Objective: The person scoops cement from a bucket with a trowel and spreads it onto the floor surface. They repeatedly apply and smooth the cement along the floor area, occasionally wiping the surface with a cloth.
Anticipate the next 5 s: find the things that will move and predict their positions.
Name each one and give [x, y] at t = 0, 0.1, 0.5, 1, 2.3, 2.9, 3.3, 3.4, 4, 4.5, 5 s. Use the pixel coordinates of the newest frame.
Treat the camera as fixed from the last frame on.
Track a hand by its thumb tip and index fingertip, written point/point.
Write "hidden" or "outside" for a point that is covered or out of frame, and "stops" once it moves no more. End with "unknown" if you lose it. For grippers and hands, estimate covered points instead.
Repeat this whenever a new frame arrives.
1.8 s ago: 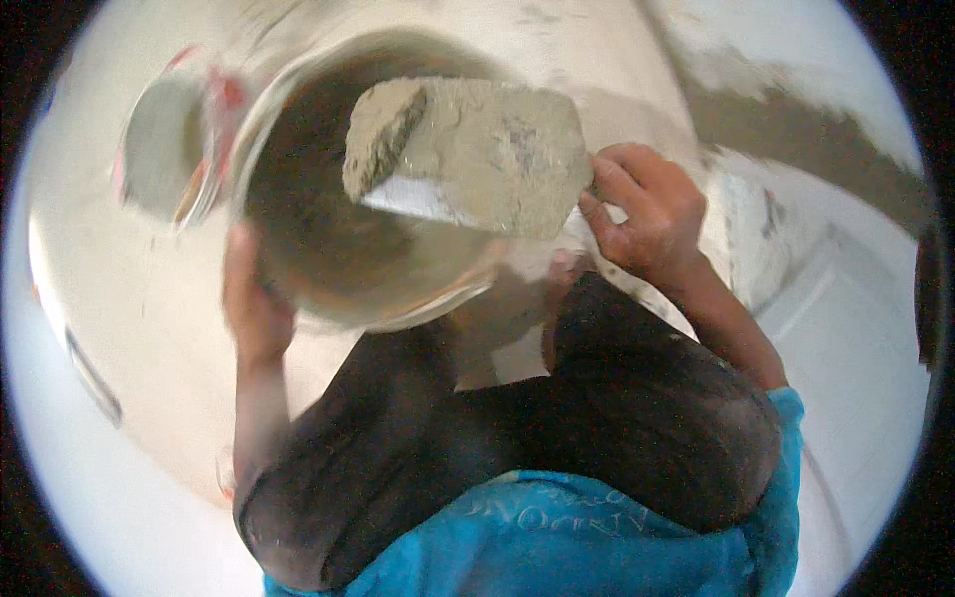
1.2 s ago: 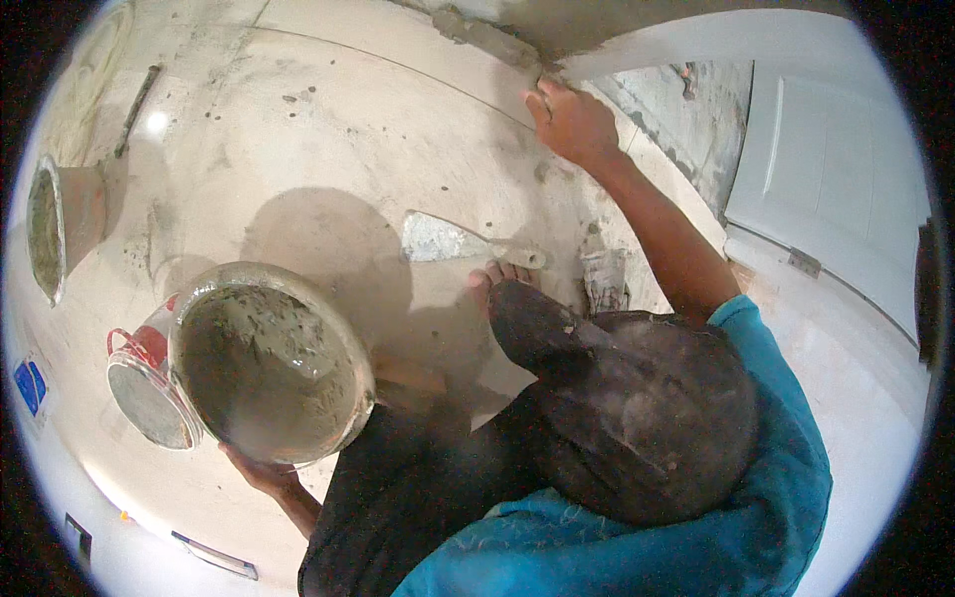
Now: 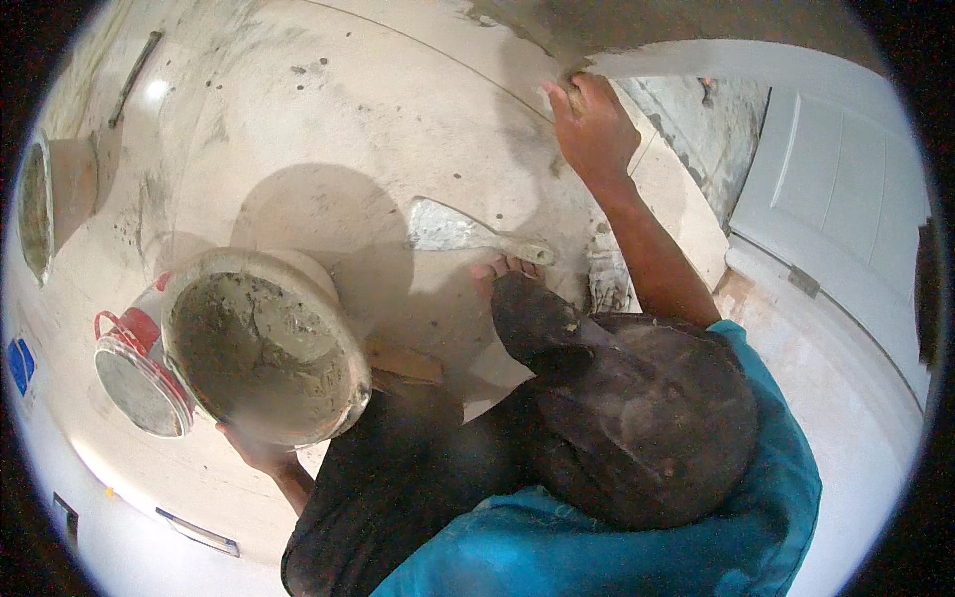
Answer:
cement-coated orange bucket: [266, 348] [269, 346] [273, 348] [268, 347] [294, 307] [286, 303] [279, 350] [280, 359] [291, 325] [300, 341] [297, 345]
rectangular cement trowel: [534, 54] [538, 51] [493, 20] [492, 29] [435, 195] [502, 180] [443, 290] [435, 245] [432, 123] outside [444, 8]
left hand: [223, 427]/[222, 408] [223, 426]/[222, 406] [225, 425]/[224, 402] [225, 422]/[222, 405] [205, 390]/[215, 354] [194, 386]/[204, 352] [207, 403]/[202, 350] [218, 407]/[206, 351] [221, 426]/[227, 389] [242, 429]/[248, 401] [247, 427]/[247, 402]
right hand: [551, 90]/[569, 77] [540, 95]/[557, 81] [493, 54]/[521, 42] [498, 77]/[514, 59] [540, 270]/[568, 260] [582, 205]/[560, 185] [548, 286]/[536, 262] [535, 239]/[520, 217] [514, 167]/[516, 139] [448, 38]/[463, 22] [468, 62]/[491, 44]

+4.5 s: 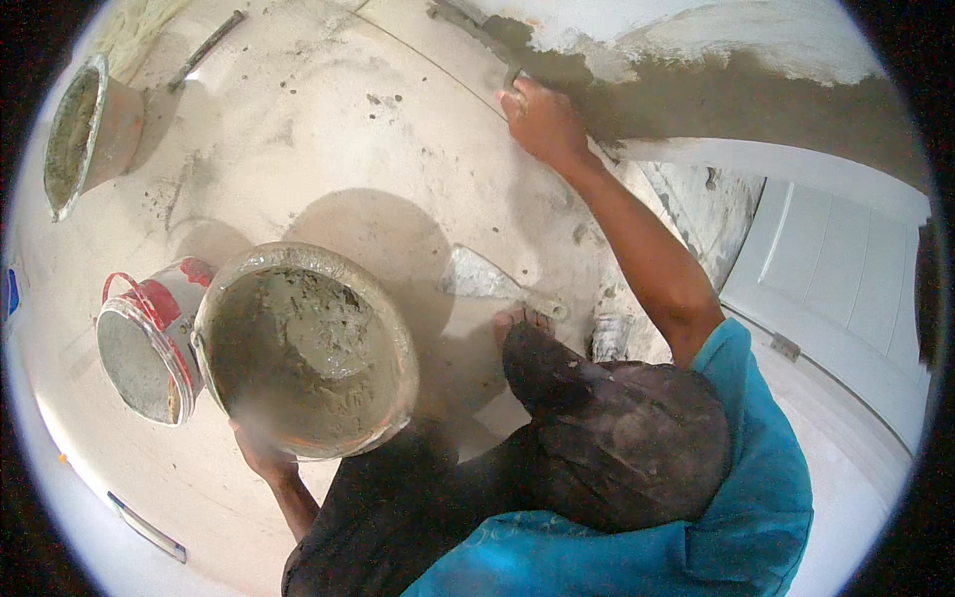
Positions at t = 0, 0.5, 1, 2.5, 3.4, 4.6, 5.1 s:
cement-coated orange bucket: [306, 349] [304, 351] [307, 353] [301, 353] [293, 347] [273, 344] [264, 342]
rectangular cement trowel: [480, 42] [509, 70] [486, 33] [484, 43] [541, 87] [577, 115] [583, 125]
left hand: [230, 422]/[240, 397] [237, 420]/[240, 397] [233, 425]/[240, 399] [228, 419]/[235, 393] [225, 414]/[229, 391] [219, 407]/[216, 386] [214, 407]/[213, 384]
right hand: [506, 96]/[517, 84] [522, 121]/[539, 109] [496, 79]/[510, 71] [490, 93]/[510, 80] [538, 133]/[554, 122] [580, 174]/[594, 164] [596, 180]/[602, 170]

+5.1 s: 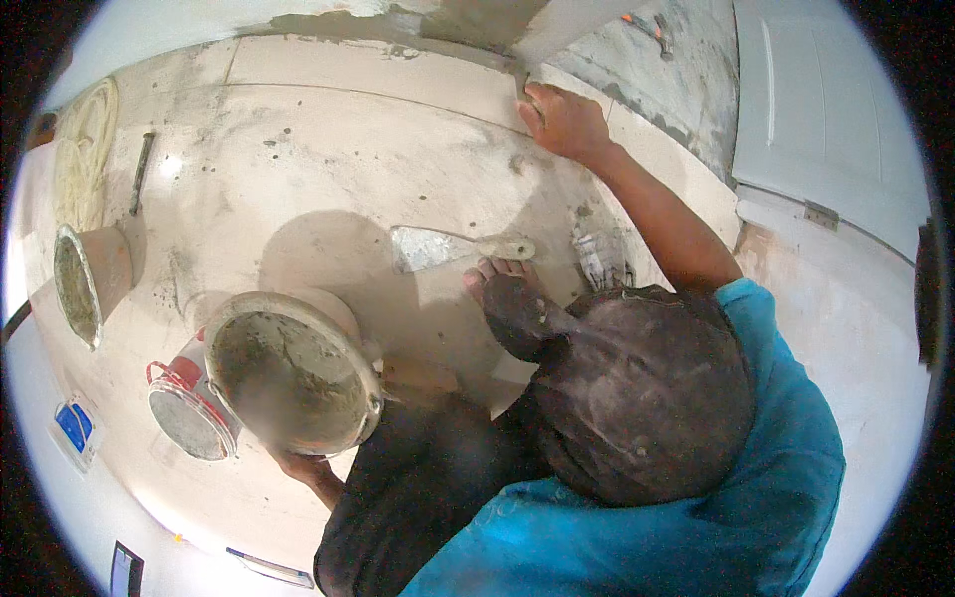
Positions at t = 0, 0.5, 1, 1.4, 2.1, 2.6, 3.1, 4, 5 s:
rectangular cement trowel: [485, 60] [468, 68] [476, 54] [482, 66] [493, 62] [504, 67] [494, 44] [520, 53] [488, 60]
right hand: [523, 108]/[530, 94] [511, 121]/[518, 106] [514, 101]/[520, 84] [522, 119]/[534, 105] [531, 112]/[544, 95] [546, 124]/[555, 107] [526, 95]/[540, 78] [554, 114]/[571, 99] [526, 113]/[539, 98]

